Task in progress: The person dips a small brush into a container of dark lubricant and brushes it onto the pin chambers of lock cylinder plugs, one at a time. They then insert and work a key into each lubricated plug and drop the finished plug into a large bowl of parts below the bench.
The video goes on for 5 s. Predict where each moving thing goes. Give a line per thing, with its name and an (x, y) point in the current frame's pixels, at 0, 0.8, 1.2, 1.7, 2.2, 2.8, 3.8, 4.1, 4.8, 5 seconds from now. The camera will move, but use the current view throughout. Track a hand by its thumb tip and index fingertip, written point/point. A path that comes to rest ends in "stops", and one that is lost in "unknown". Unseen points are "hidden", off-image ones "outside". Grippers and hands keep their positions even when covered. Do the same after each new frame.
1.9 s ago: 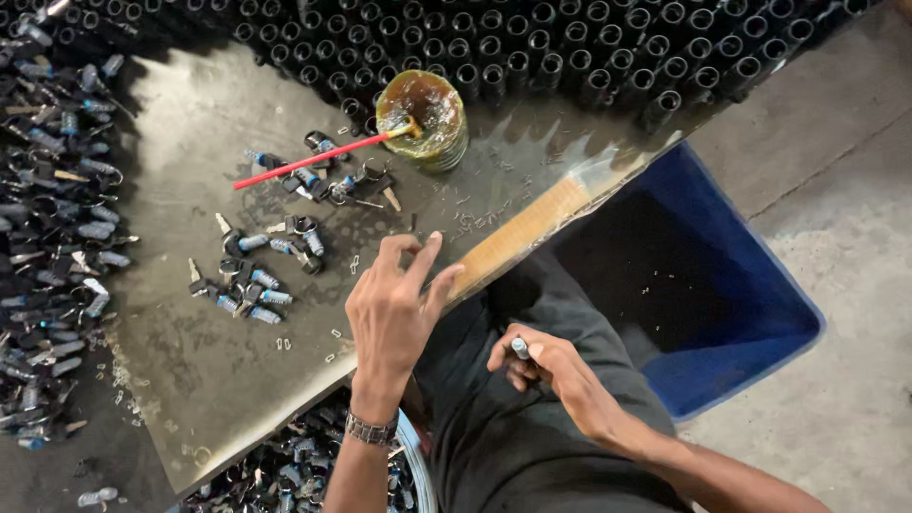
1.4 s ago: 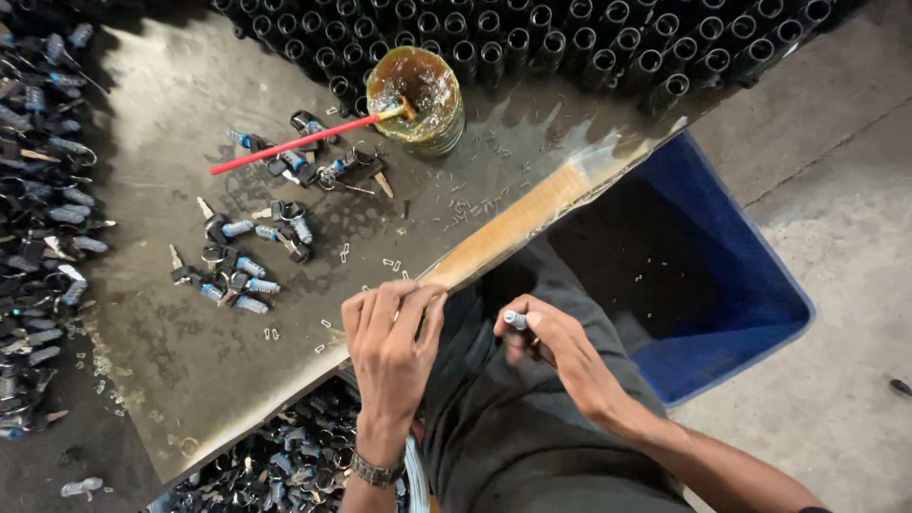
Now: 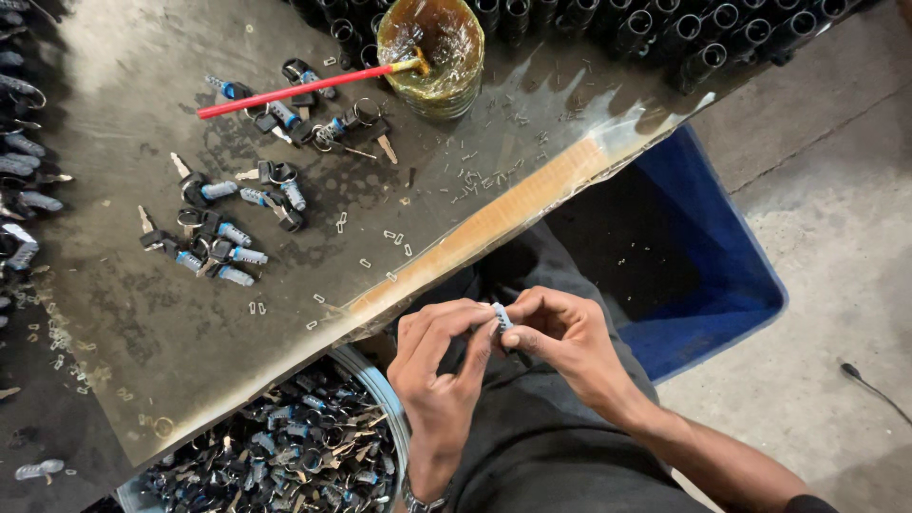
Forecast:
red-handled brush: (311, 87) (278, 53) (257, 113) (287, 160) (378, 315) (392, 329) (402, 323) (377, 316) (317, 86) (317, 86)
lock plug with keys: (504, 322) (519, 312) (512, 308) (514, 303) (519, 301) (513, 313) (513, 314) (511, 311) (424, 325) hidden
left hand: (491, 327)/(483, 314) (282, 47)/(286, 38) (248, 97)/(256, 97) (264, 156)/(276, 152) (350, 318)/(358, 306) (374, 330)/(383, 323) (384, 330)/(388, 321) (361, 319)/(368, 309) (243, 239)/(241, 228) (265, 225)/(252, 212)
right hand: (509, 336)/(508, 326) (528, 315)/(522, 314) (520, 307)/(516, 307) (522, 303)/(519, 302) (529, 299)/(521, 302) (520, 307)/(515, 310) (520, 308)/(515, 312) (522, 307)/(516, 312) (451, 353)/(428, 320) (336, 469)/(299, 412)

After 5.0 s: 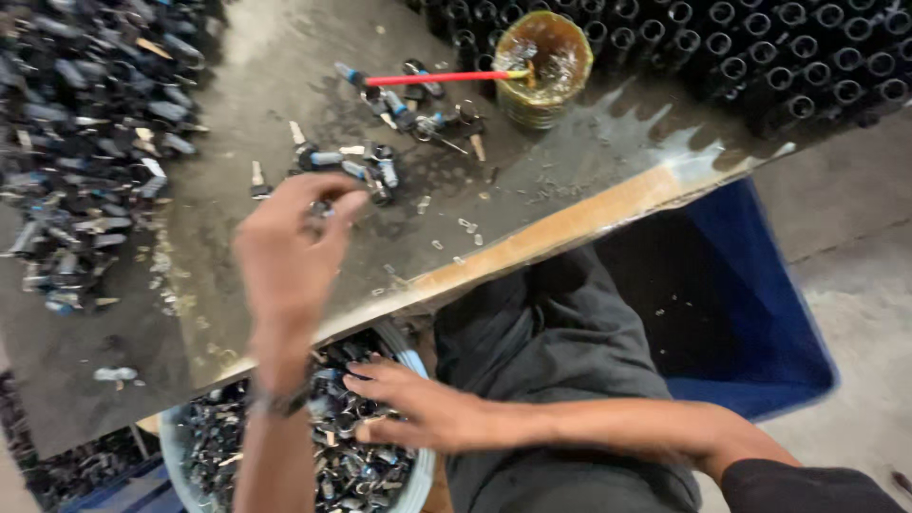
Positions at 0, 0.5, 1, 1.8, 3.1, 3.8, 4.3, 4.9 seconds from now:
lock plug with keys: (385, 165) (335, 152) (491, 336) (549, 327) (565, 311) (562, 321) stops
left hand: (357, 196)/(348, 183) (345, 151)/(333, 146) (472, 295)/(465, 271) (460, 234)/(454, 207) (530, 320)/(528, 307) (537, 327)/(530, 312) stops
right hand: (363, 437)/(339, 377) (489, 349)/(475, 337) (484, 347)/(468, 350) (570, 315)/(528, 335) (575, 321)/(567, 318) (562, 339)/(576, 317) (566, 340)/(576, 324) (567, 344)/(568, 331)

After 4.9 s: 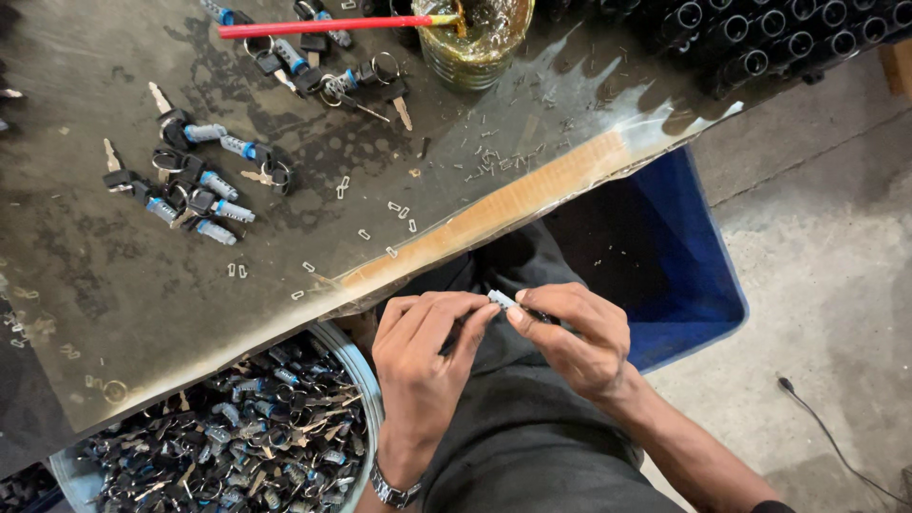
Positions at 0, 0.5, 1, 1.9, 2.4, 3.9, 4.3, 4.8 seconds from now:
red-handled brush: (342, 24) (342, 24) outside (326, 161) (379, 302) (347, 25) stops
lock plug with keys: (507, 304) (507, 298) (506, 287) (509, 269) (503, 284) (422, 320) hidden hidden
lock plug with keys: (247, 148) (247, 148) (247, 148) (247, 148) (247, 148) (247, 148) (247, 148) (314, 270)
left hand: (491, 311)/(479, 305) (486, 289)/(482, 273) outside (312, 146)/(327, 141) (363, 296)/(375, 286) (255, 157)/(243, 152) (230, 172)/(237, 140) (300, 288)/(304, 267)
right hand: (516, 324)/(517, 312) (515, 308)/(499, 290) (512, 300)/(506, 284) (518, 280)/(509, 267) (516, 289)/(511, 284) (454, 356)/(427, 311) (346, 446)/(310, 409) (424, 350)/(420, 292)

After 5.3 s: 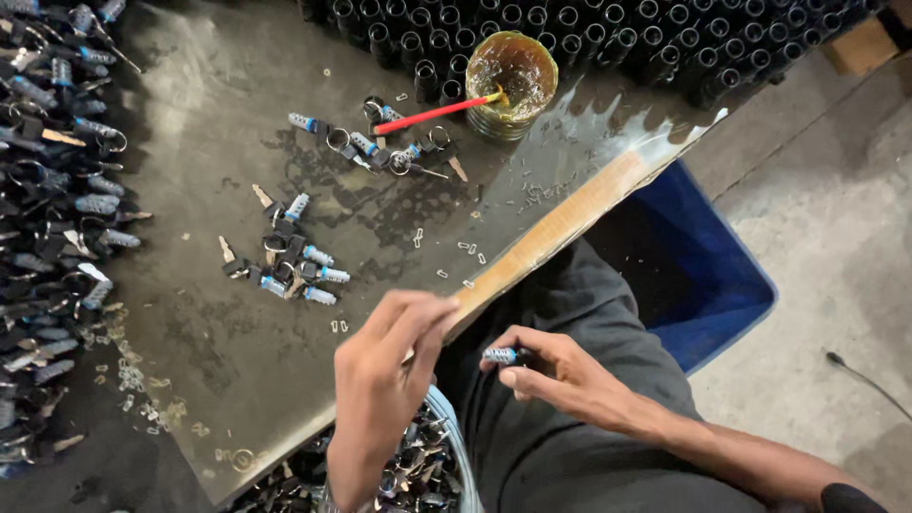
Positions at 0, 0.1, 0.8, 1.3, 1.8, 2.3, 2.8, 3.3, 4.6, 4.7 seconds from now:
lock plug with keys: (506, 356) (505, 358) (541, 341) (548, 314) (569, 297) (580, 286) (579, 291) (593, 234) (557, 293) (557, 294)
left hand: (443, 323)/(450, 301) (451, 302)/(459, 283) (499, 251)/(502, 214) (480, 260)/(481, 226) (508, 308)/(504, 299) (532, 313)/(521, 296) (510, 304)/(505, 300) (510, 311)/(505, 309) (542, 301)/(515, 291) (542, 302)/(518, 293)
right hand: (503, 375)/(490, 369) (508, 374)/(491, 375) (545, 343)/(532, 349) (536, 331)/(529, 331) (537, 315)/(529, 317) (541, 310)/(537, 315) (536, 292)/(535, 279) (563, 247)/(546, 235) (561, 313)/(559, 292) (560, 314)/(558, 294)

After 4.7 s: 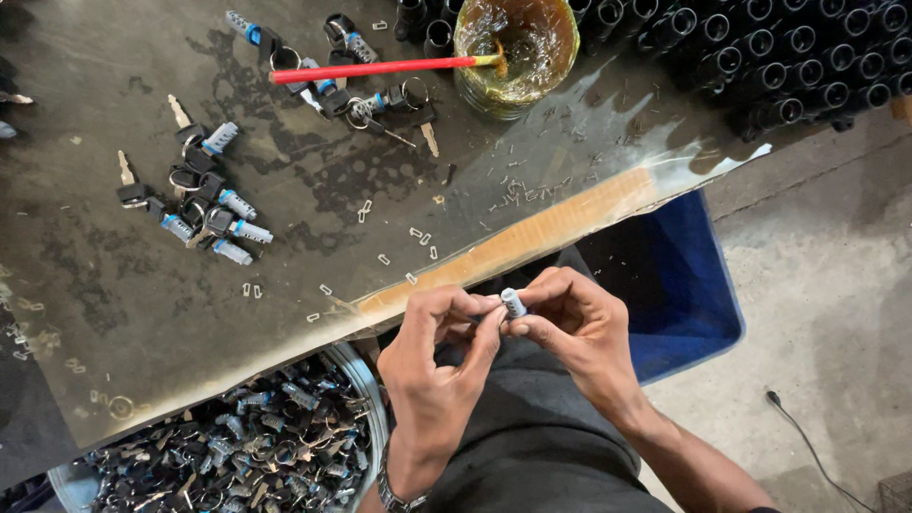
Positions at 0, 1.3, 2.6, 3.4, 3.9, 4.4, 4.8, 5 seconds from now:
red-handled brush: (388, 67) (422, 49) (401, 82) (371, 310) (374, 314) (356, 158) (386, 67) (386, 67)
lock plug with keys: (514, 305) (518, 299) (511, 288) (510, 286) (506, 291) (502, 287) (346, 376) hidden
left hand: (496, 311)/(470, 297) (407, 41)/(411, 34) (383, 82)/(391, 75) (332, 319)/(334, 308) (335, 324)/(342, 317) (317, 158)/(314, 148) (259, 186)/(251, 170) (298, 174)/(294, 151)
right hand: (515, 322)/(520, 300) (530, 307)/(527, 299) (522, 295)/(518, 288) (527, 289)/(521, 286) (519, 295)/(516, 291) (519, 296)/(509, 283) (394, 412)/(366, 369) (333, 479)/(296, 425)

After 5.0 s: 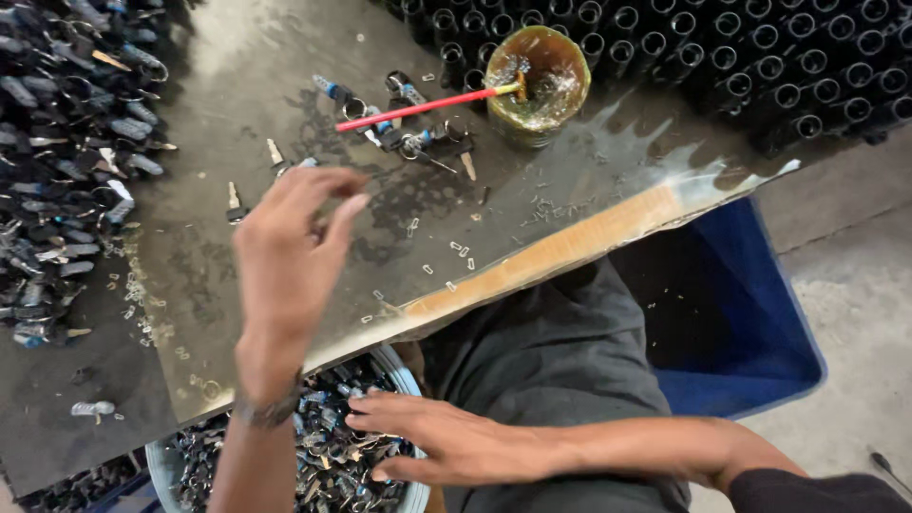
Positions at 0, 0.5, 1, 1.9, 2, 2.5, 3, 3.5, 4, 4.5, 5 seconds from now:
red-handled brush: (430, 107) (430, 107) (430, 107) (430, 107) (430, 107) (430, 107) (430, 107) (430, 107) (425, 81) (372, 124) (398, 188)
lock plug with keys: (420, 140) (426, 138) (382, 283) (542, 319) (542, 320) (533, 325) (526, 324) (535, 339) (550, 326) (540, 318) (538, 312)
left hand: (360, 198)/(359, 179) (436, 149)/(412, 136) (395, 287)/(387, 264) (507, 301)/(501, 275) (493, 308)/(499, 293) (508, 333)/(508, 321) (510, 333)/(510, 320) (479, 284)/(473, 262) (444, 70)/(447, 69) (389, 99)/(392, 110) (401, 171)/(400, 164)
right hand: (377, 476)/(347, 423) (458, 383)/(445, 367) (486, 352)/(477, 321) (542, 327)/(521, 319) (544, 328)/(521, 320) (551, 332)/(528, 341) (542, 336)/(523, 338) (549, 345)/(528, 343) (559, 339)/(547, 331) (550, 325)/(537, 319) (549, 316)/(536, 311)

